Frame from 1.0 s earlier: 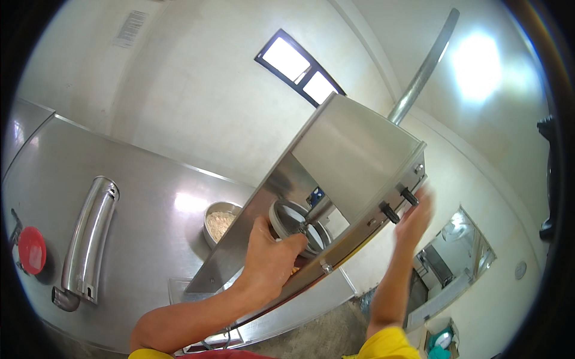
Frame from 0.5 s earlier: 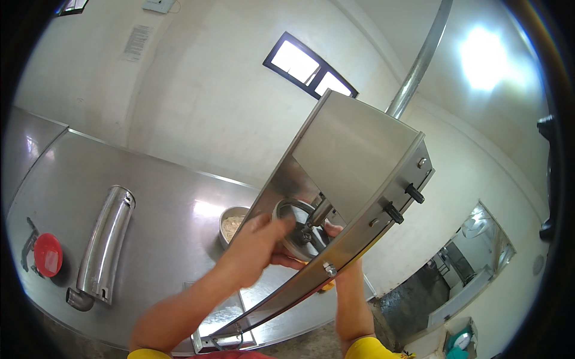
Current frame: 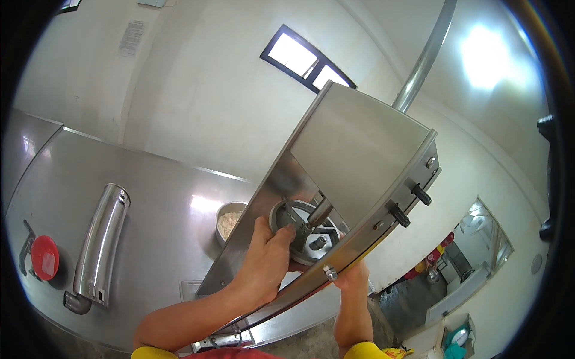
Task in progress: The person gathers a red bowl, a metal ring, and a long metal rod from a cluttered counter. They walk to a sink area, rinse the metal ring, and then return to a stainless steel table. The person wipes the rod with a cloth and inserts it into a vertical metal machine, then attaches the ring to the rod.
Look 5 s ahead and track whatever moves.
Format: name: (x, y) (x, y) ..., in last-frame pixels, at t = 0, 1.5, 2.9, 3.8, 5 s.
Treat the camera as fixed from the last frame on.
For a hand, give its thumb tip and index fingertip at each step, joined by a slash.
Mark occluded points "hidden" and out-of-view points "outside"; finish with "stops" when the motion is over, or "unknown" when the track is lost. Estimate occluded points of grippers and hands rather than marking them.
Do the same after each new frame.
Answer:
left hand: (290, 223)/(289, 222) (289, 192)/(300, 211) (278, 238)/(279, 230) (283, 235)/(283, 228) (262, 231)/(271, 235)
right hand: (342, 243)/(330, 235) (333, 221)/(327, 218) (346, 240)/(336, 234) (344, 246)/(332, 238) (335, 238)/(329, 234)

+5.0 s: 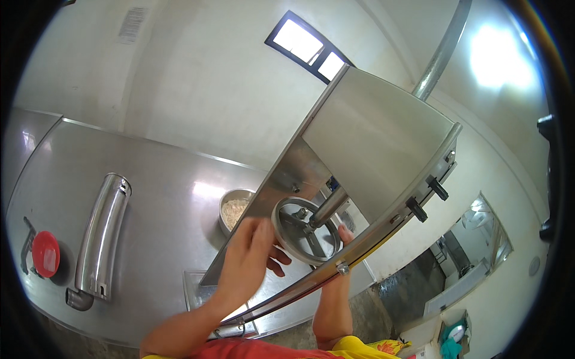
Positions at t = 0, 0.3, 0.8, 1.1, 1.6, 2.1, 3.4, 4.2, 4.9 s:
left hand: (274, 222)/(281, 225) (293, 218)/(292, 223) (296, 213)/(297, 215) (273, 229)/(277, 223) (273, 247)/(280, 234) (298, 258)/(286, 236) (289, 266)/(286, 245) (272, 223)/(275, 220) (273, 203)/(286, 220)
right hand: (344, 228)/(338, 224) (350, 231)/(336, 226) (344, 229)/(337, 223) (336, 227)/(329, 222) (349, 235)/(336, 230) (342, 244)/(334, 237) (348, 241)/(334, 232) (329, 222)/(319, 216) (330, 221)/(318, 216)

